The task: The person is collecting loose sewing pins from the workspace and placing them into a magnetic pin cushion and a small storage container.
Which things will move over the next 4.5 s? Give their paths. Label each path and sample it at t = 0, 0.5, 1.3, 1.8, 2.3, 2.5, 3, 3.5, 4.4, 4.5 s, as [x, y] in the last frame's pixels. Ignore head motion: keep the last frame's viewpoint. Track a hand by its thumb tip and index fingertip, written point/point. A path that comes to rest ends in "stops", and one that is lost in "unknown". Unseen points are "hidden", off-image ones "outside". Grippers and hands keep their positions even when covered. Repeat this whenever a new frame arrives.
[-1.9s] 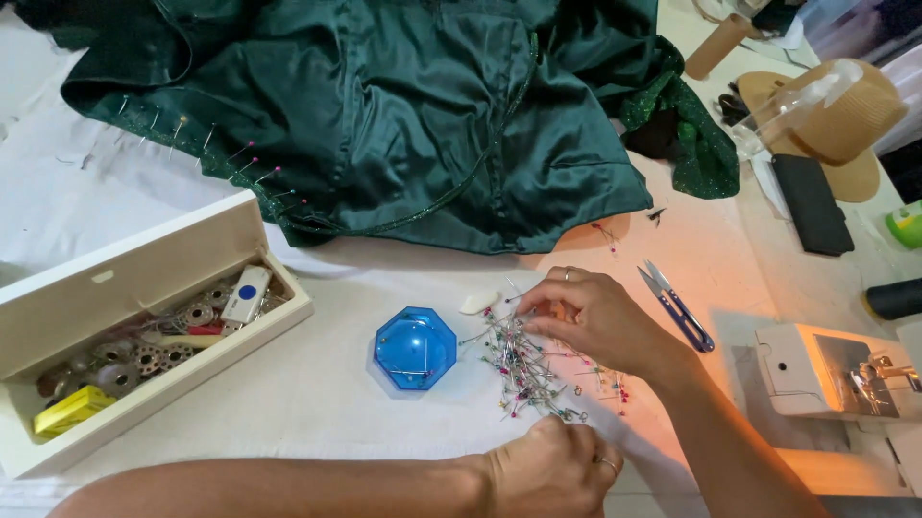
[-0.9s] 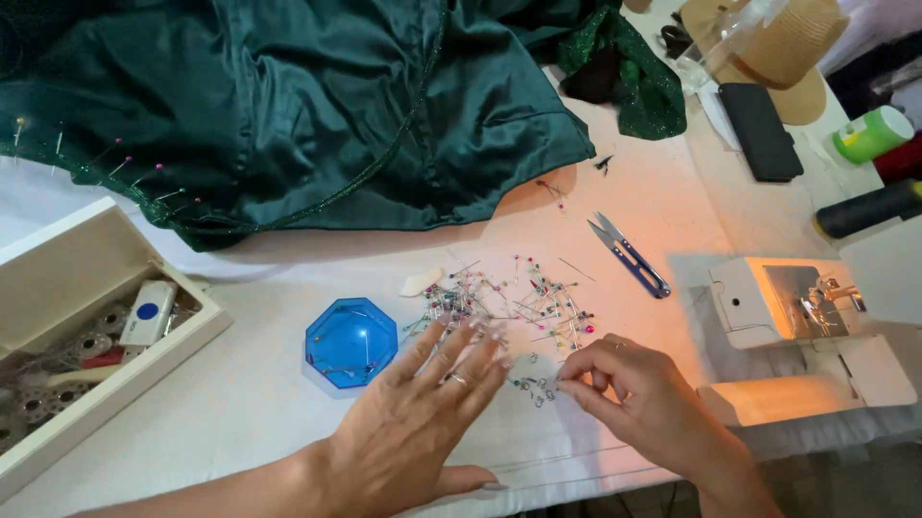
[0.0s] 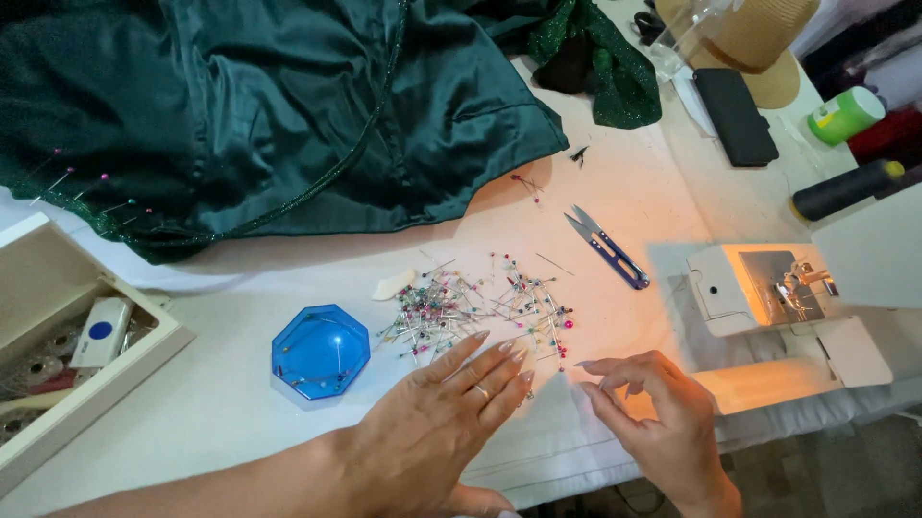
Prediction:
left hand: [513, 517]/[528, 380] [501, 451]/[541, 406] [504, 451]/[541, 406] [503, 455]/[538, 407] [503, 463]/[541, 409] [504, 460]/[542, 410] [508, 454]/[542, 411] [503, 466]/[544, 410] outside/[533, 408] [494, 489]/[535, 410]
right hand: [588, 390]/[609, 394] [597, 342]/[596, 320] [560, 307]/[528, 269] [574, 326]/[559, 311] [549, 288]/[537, 253] [535, 285]/[541, 261] [521, 284]/[535, 259] [452, 287]/[470, 259] [422, 300]/[402, 262] [528, 291]/[514, 268]

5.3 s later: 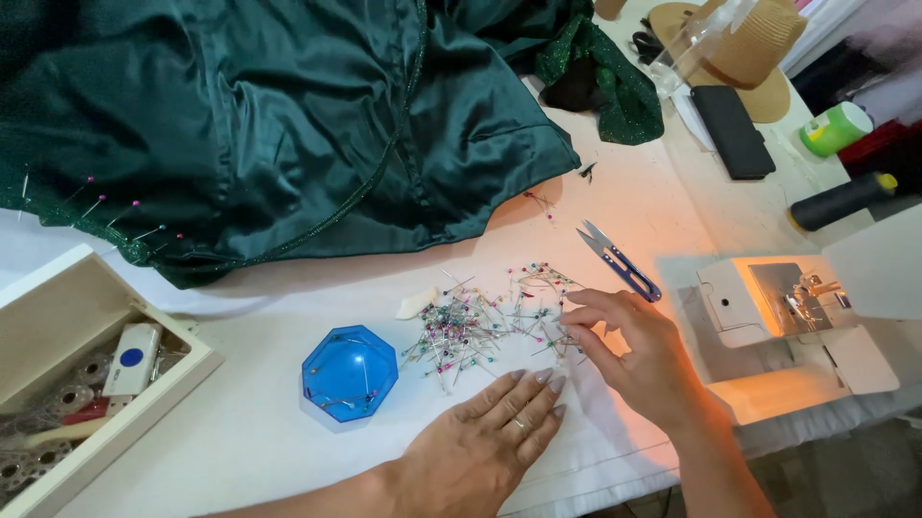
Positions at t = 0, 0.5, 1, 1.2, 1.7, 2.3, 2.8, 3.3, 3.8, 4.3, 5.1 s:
left hand: [530, 469]/[564, 415] [531, 472]/[566, 416] [532, 473]/[565, 417] [531, 469]/[564, 418] [530, 468]/[564, 417] [526, 474]/[562, 420] [531, 478]/[565, 420] [559, 513]/[535, 339] outside/[544, 345] [527, 474]/[566, 422] [532, 478]/[567, 423]
right hand: [572, 334]/[568, 295] [564, 324]/[563, 285] [556, 324]/[555, 285] [557, 315]/[556, 279] [543, 315]/[544, 280] [560, 303]/[560, 275] [545, 310]/[545, 275] [579, 385]/[590, 355] [598, 378]/[597, 362] [532, 318]/[534, 299] [483, 304]/[486, 284]

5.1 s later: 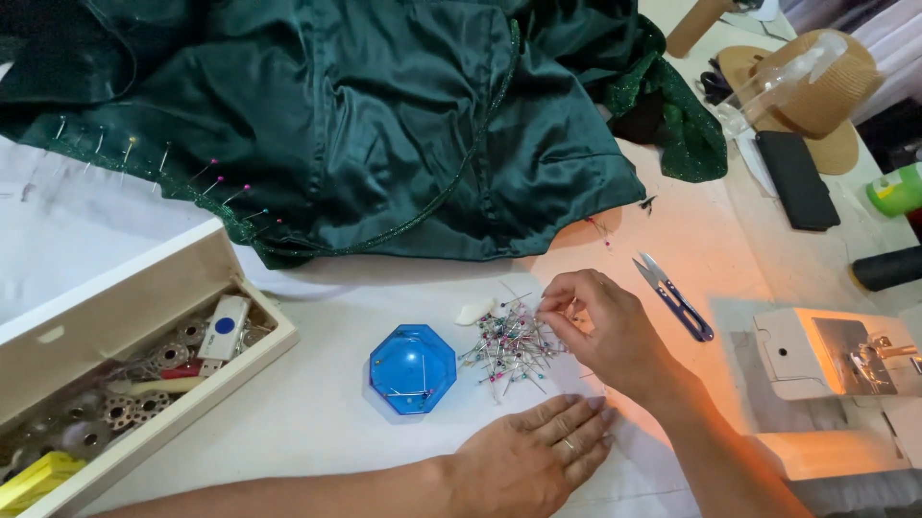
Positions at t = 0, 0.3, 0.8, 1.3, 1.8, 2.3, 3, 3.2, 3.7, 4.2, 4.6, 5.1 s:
bunch of colored-head sewing pins: [511, 342] [511, 342] [511, 342] [511, 342] [511, 342] [548, 338] [504, 357] [509, 359] [561, 336] stops
left hand: [572, 497]/[611, 448] [572, 481]/[608, 450] [514, 365]/[540, 363] [571, 425]/[598, 422] [573, 484]/[612, 448] [574, 485]/[614, 450] [569, 489]/[610, 452] [569, 497]/[612, 456] [574, 483]/[611, 447] stops
right hand: [543, 318]/[548, 299] [539, 297]/[551, 276] [217, 392]/[202, 395] [324, 300]/[308, 287] [561, 322]/[540, 304] [566, 357]/[563, 344] [523, 369]/[505, 356] [526, 378]/[513, 361] [601, 324]/[588, 312] [672, 301]/[660, 286] [659, 309]/[654, 296] [663, 301]/[654, 299]

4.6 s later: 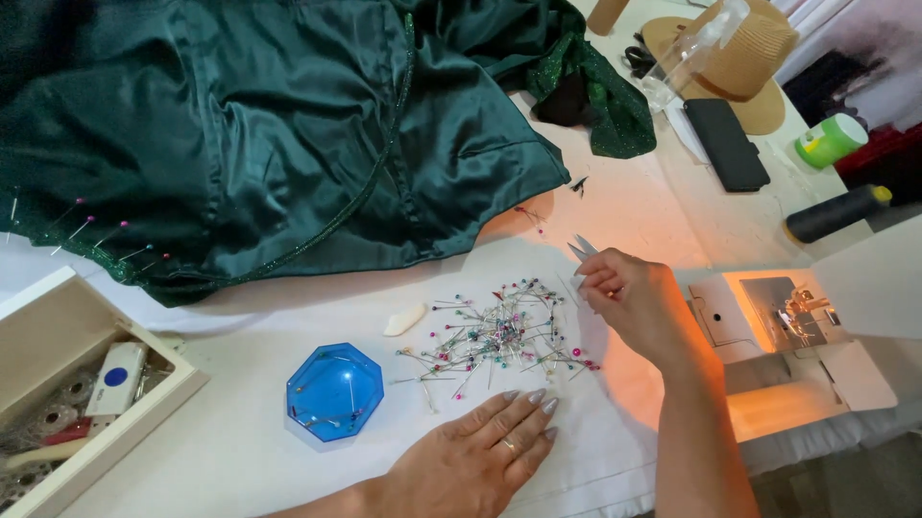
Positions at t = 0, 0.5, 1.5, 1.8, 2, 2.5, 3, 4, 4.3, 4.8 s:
bunch of colored-head sewing pins: [500, 334] [500, 334] [500, 334] [500, 334] [500, 334] [500, 334] [500, 334] [500, 334] [472, 347] [471, 345]
left hand: [520, 486]/[552, 440] [519, 487]/[551, 439] [519, 480]/[554, 435] [514, 480]/[552, 433] [514, 480]/[552, 435] [511, 484]/[553, 432] [523, 465]/[557, 431] [516, 481]/[556, 439] [510, 493]/[555, 434] [507, 496]/[555, 437]
right hand: [585, 292]/[579, 279] [588, 283]/[580, 283] [549, 283]/[545, 281] [562, 276]/[556, 271] [545, 278]/[544, 262] [536, 279]/[527, 269] [444, 301]/[437, 268] [447, 318]/[448, 313] [431, 406]/[426, 349] [433, 363]/[409, 336]

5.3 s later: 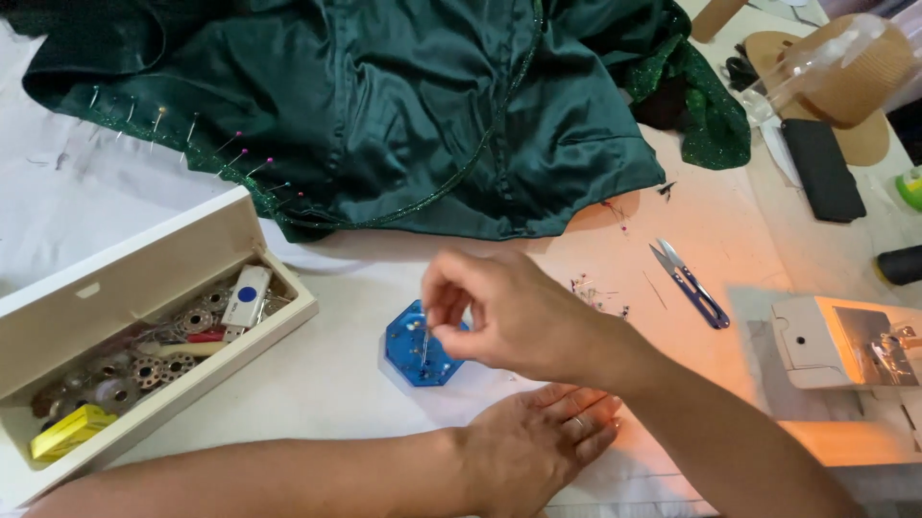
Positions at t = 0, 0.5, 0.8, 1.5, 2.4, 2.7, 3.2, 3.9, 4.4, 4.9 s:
bunch of colored-head sewing pins: [542, 331] [544, 328] [533, 333] [562, 332] [551, 330] [551, 332] [550, 326] [568, 326] [552, 333] [541, 325]
left hand: [551, 490]/[615, 430] [569, 478]/[619, 434] [569, 478]/[618, 430] [568, 482]/[620, 431] [556, 489]/[616, 429] [555, 493]/[615, 428] [559, 487]/[618, 428] [571, 476]/[622, 427] stops
right hand: [445, 333]/[438, 315] [537, 359]/[531, 313] [522, 351]/[521, 318] [537, 303]/[574, 274] [559, 379]/[560, 353] [553, 369]/[559, 354] [557, 366]/[555, 363] [584, 295]/[615, 281] [524, 350]/[529, 343] [521, 340]/[525, 326]

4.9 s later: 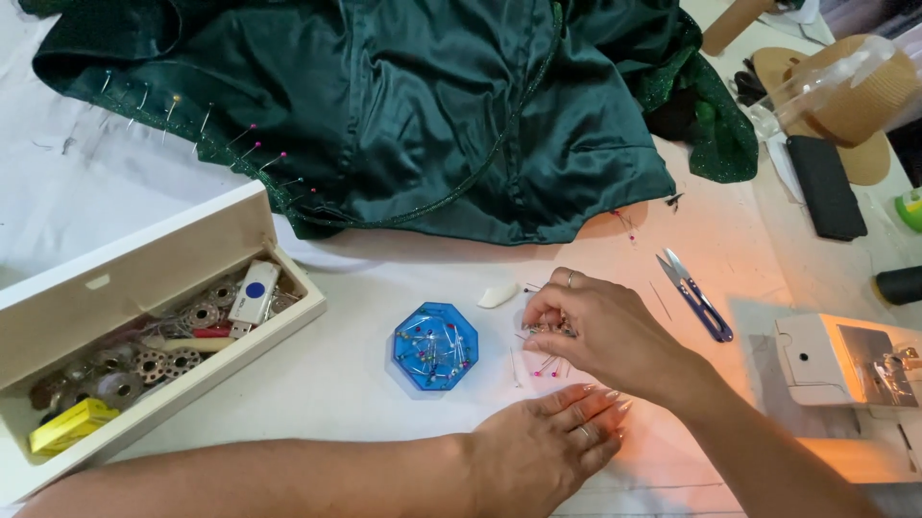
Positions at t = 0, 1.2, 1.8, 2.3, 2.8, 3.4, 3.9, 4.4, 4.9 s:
bunch of colored-head sewing pins: [547, 331] [581, 328] [571, 327] [581, 345] stops
left hand: [572, 487]/[623, 446] [579, 473]/[622, 440] [576, 475]/[616, 440] [573, 481]/[622, 443] [572, 473]/[618, 447] [581, 471]/[619, 444] [578, 491]/[614, 454] [569, 483]/[603, 455] [565, 483]/[605, 454]
right hand: [529, 346]/[532, 331] [662, 282]/[665, 280] [587, 336]/[579, 323] [617, 306]/[610, 300] [474, 321]/[471, 325] [551, 315]/[538, 316] [506, 363]/[471, 345] [486, 372]/[453, 357] [493, 371]/[453, 361]

